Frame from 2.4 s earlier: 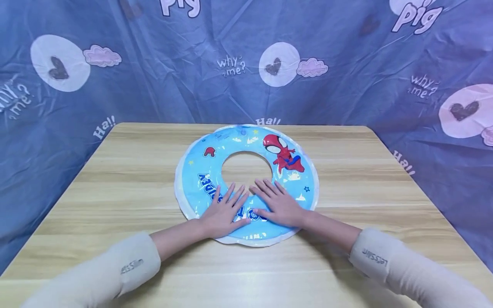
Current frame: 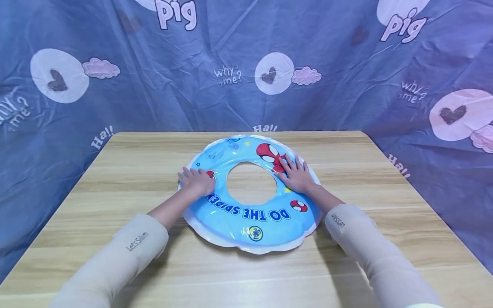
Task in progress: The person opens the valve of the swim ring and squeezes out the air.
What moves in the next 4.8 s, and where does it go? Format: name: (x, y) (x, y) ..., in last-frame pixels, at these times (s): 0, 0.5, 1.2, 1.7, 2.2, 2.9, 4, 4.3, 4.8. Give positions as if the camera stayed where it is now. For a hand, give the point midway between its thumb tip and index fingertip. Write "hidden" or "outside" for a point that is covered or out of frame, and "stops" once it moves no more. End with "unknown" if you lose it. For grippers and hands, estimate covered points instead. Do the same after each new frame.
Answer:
left hand: (210, 171) (225, 159) unknown

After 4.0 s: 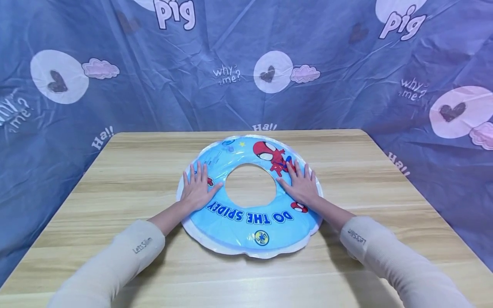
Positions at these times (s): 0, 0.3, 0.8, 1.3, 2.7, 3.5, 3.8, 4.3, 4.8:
right hand: (288, 171) (288, 172) (288, 171) (275, 160) (266, 201) (287, 166) (288, 162) unknown

